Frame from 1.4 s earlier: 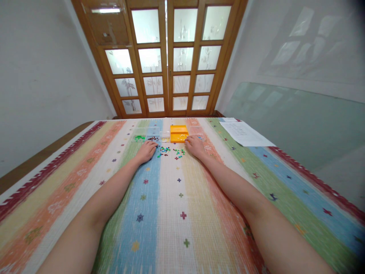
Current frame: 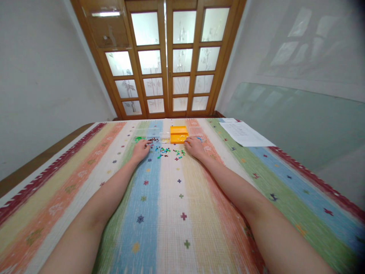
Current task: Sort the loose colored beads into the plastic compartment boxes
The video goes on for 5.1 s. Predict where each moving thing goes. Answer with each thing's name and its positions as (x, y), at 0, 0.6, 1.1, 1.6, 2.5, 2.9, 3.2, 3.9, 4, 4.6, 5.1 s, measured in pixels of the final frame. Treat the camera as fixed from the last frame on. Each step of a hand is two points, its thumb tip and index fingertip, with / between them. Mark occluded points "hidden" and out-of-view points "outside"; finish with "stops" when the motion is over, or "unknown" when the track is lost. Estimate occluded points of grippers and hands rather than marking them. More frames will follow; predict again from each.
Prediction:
blue bead: hidden hidden hidden hidden hidden hidden hidden hidden hidden (185, 140) (196, 136)
left hand: (150, 145)/(153, 144) (151, 148)/(152, 147) (147, 145)/(148, 144) (148, 143)/(148, 135) (155, 150)/(157, 149) (156, 151)/(157, 151) (157, 151)/(158, 152) (164, 154)/(166, 154) (164, 154)/(165, 154) (165, 157)/(169, 157) (165, 157)/(167, 158)
right hand: (186, 142)/(185, 143) (186, 143)/(185, 143) (186, 143)/(185, 143) (186, 143)/(185, 144) (186, 143)/(185, 144) (186, 143)/(184, 144) (184, 144)/(183, 145) (174, 156)/(173, 156) (172, 159)/(170, 158) (186, 142)/(185, 142) (197, 136)/(196, 135)

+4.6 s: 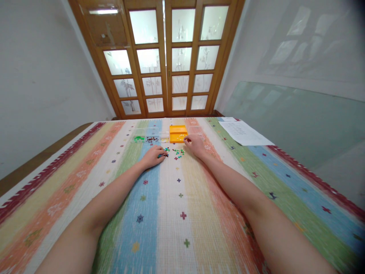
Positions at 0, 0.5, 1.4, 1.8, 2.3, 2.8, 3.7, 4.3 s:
blue bead: (185, 139) (195, 135) hidden hidden hidden hidden hidden hidden
dark bead: hidden hidden hidden (158, 146) (147, 139) hidden hidden hidden
green bead: hidden hidden hidden hidden hidden hidden (159, 154) (145, 140)
left hand: (165, 157)/(168, 157) (165, 156)/(166, 157) (166, 158)/(167, 158) (159, 149)/(159, 149) (147, 140)/(148, 140) (149, 142)/(150, 137) (158, 155)/(158, 155) (145, 141)/(145, 140)
right hand: (186, 141)/(184, 141) (197, 135)/(195, 135) (188, 140)/(186, 142) (186, 141)/(185, 144) stops

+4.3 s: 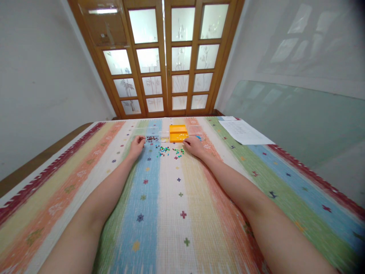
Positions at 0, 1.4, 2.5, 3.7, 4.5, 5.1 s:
green bead: (158, 157) (158, 156) (140, 140) hidden hidden hidden
left hand: (145, 141)/(145, 139) (158, 157)/(157, 157) (140, 139)/(140, 139) (142, 140)/(141, 136) (157, 151)/(161, 147) (161, 154)/(163, 148)
right hand: (185, 143)/(184, 145) (185, 143)/(184, 145) (183, 145)/(182, 147) (184, 142)/(183, 142) (186, 139)/(184, 134) (178, 148)/(175, 150)

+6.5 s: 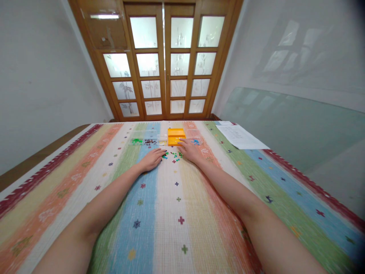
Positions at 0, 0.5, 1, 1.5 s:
right hand: (179, 147)/(177, 144) (176, 150)/(173, 149) (175, 152)/(172, 152) (176, 152)/(172, 152)

